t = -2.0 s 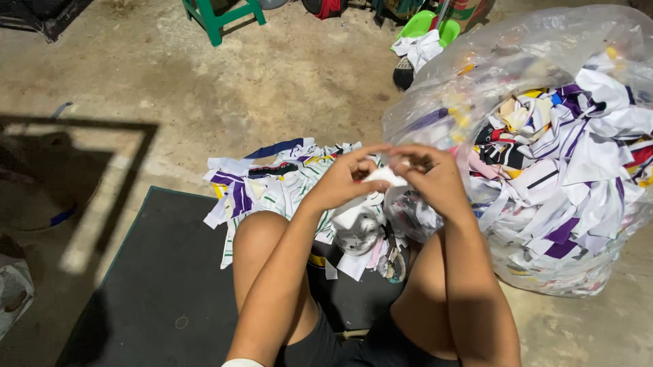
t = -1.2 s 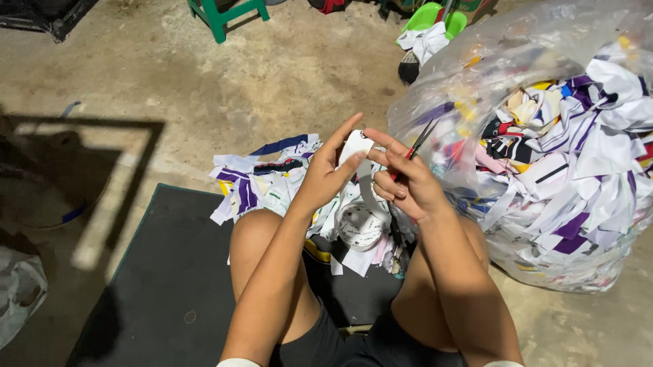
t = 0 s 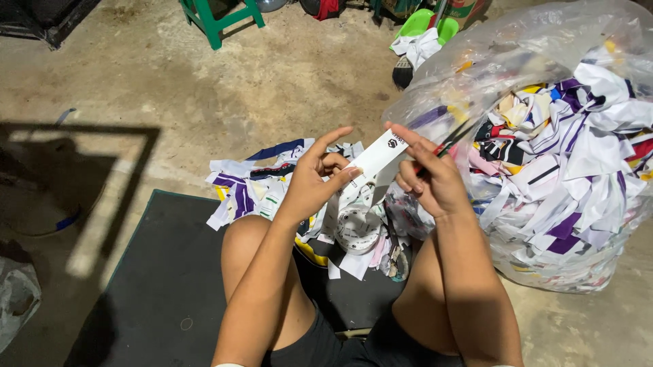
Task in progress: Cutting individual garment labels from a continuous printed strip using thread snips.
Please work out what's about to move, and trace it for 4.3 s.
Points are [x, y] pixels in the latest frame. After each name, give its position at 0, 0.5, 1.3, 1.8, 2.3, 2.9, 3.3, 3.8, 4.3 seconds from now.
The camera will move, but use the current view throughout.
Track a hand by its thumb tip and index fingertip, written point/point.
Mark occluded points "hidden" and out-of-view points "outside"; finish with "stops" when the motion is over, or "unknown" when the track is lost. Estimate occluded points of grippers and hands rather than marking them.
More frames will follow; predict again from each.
red and green thread snips: [445, 146] [514, 142] [401, 174] [485, 154] [568, 160] [404, 196] [402, 197] [528, 160] [465, 167]
white printed label strip: [375, 161] [392, 152] [356, 188] [400, 158] [428, 157] [340, 194] [346, 181] [337, 151] [340, 194]
left hand: [358, 172]/[349, 127] [326, 192]/[333, 150] [358, 172]/[360, 168] [337, 202]/[337, 201] [321, 203]/[312, 206] [364, 166]/[374, 165] [339, 150]/[349, 143] [188, 131]/[194, 119] [253, 129]/[259, 125]
right hand: [416, 144]/[392, 121] [497, 129]/[472, 104] [373, 184]/[357, 155] [486, 131]/[473, 104] [556, 137]/[543, 110] [374, 204]/[361, 185] [372, 213]/[362, 205] [479, 157]/[477, 144] [454, 170]/[449, 164]

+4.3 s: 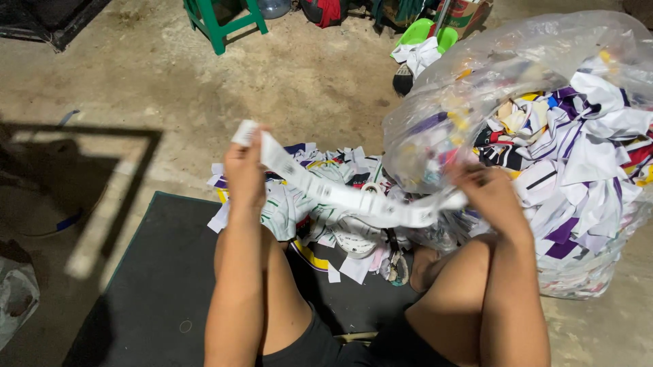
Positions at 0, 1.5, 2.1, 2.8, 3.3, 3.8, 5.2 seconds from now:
red and green thread snips: [464, 171] [598, 183] [434, 197] [466, 177] [408, 191] [405, 185] [397, 192]
white printed label strip: [342, 196] [392, 148] [385, 197] [389, 192] [362, 174] [361, 184] [375, 189]
left hand: [258, 131]/[263, 128] [244, 123]/[239, 119] [398, 213]/[406, 180] [379, 207]/[390, 169] [367, 180]/[368, 163] [366, 179]/[368, 160] [380, 195]/[378, 163]
right hand: [453, 174]/[448, 169] [562, 155]/[557, 165] [398, 195]/[396, 187] [428, 170]/[431, 154] [408, 194]/[411, 197] [398, 195]/[413, 198] [394, 184]/[409, 196]

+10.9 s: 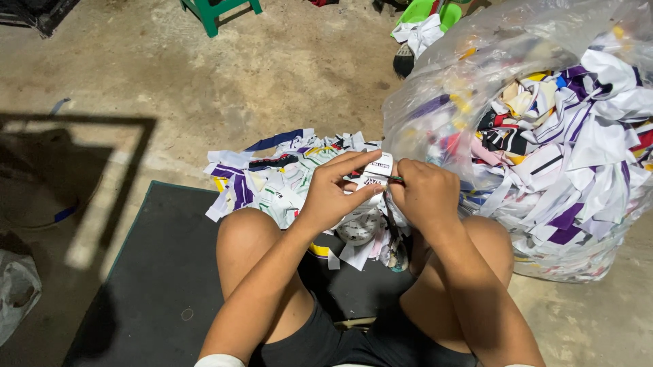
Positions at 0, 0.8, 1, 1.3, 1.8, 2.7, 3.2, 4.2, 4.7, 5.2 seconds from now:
red and green thread snips: [392, 179] [401, 177] [394, 179] [391, 179] [392, 180] [392, 180] [408, 177] [402, 187] [399, 191] [392, 179]
white printed label strip: [374, 179] [371, 181] [373, 184] [376, 188] [377, 188] [377, 188] [371, 185] [335, 187] [373, 186] [360, 204]
left hand: [380, 187]/[378, 151] [377, 186]/[372, 146] [381, 192]/[375, 149] [384, 194]/[380, 151] [386, 195]/[383, 150] [385, 195]/[382, 152] [376, 190]/[367, 142] [353, 145]/[349, 123] [387, 186]/[392, 140] [380, 182]/[388, 136]
right hand: [392, 172]/[406, 182] [395, 171]/[413, 181] [393, 177]/[407, 183] [392, 181]/[404, 185] [390, 179]/[402, 184] [390, 179]/[403, 184] [401, 168]/[410, 178] [389, 218]/[387, 214] [398, 196]/[399, 192] [392, 189]/[395, 183]

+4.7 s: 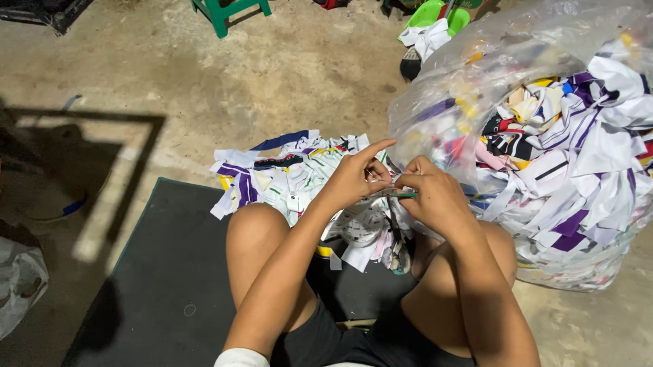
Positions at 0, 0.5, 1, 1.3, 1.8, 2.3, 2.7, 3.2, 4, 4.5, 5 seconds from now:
red and green thread snips: [402, 193] [395, 181] [384, 175] [391, 172] [403, 171] [410, 163] [420, 156] [417, 148] [409, 151] stops
white printed label strip: [375, 188] [362, 205] [358, 194] [355, 189] [364, 177] [370, 175] [377, 181] [380, 167] [376, 175] [373, 180] [373, 181]
left hand: [390, 188]/[396, 143] [383, 183]/[392, 138] [374, 187]/[381, 142] [358, 150]/[374, 141] [377, 183]/[383, 150] [376, 168]/[377, 166] [380, 182]/[382, 169] [382, 177]/[378, 140] [382, 176]/[384, 167] [381, 181]/[379, 164] [377, 174]/[375, 164]
right hand: [400, 198]/[401, 193] [394, 190]/[398, 185] [385, 188]/[393, 181] [389, 186]/[396, 168] [398, 184]/[395, 164] [401, 174]/[400, 157] [401, 168]/[399, 150] [395, 160]/[405, 160] [391, 160]/[399, 166] [387, 163]/[395, 167] [397, 155]/[394, 169]

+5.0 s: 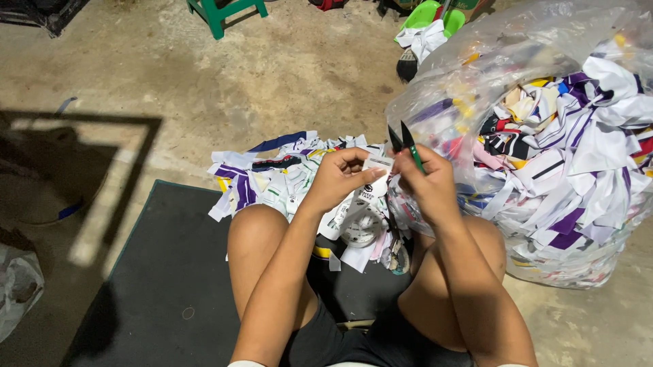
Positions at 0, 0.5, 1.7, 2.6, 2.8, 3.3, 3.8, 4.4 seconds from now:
red and green thread snips: [406, 148] [402, 164] [401, 166] [425, 169] [419, 171] [376, 202] [394, 166] [415, 148]
white printed label strip: [373, 180] [365, 182] [365, 185] [370, 191] [349, 194] [337, 181] [346, 187] [375, 163]
left hand: [377, 173]/[375, 163] [369, 173]/[372, 169] [369, 176]/[373, 176] [382, 189]/[383, 177] [368, 173]/[371, 166] [354, 162]/[356, 160] [366, 165]/[366, 157] [380, 157]/[373, 124]
right hand: [397, 154]/[394, 168] [416, 170]/[402, 155] [413, 172]/[402, 160] [400, 171]/[403, 169] [405, 175]/[409, 177] [365, 207]/[366, 213] [378, 165]/[378, 171] [383, 163]/[388, 156]

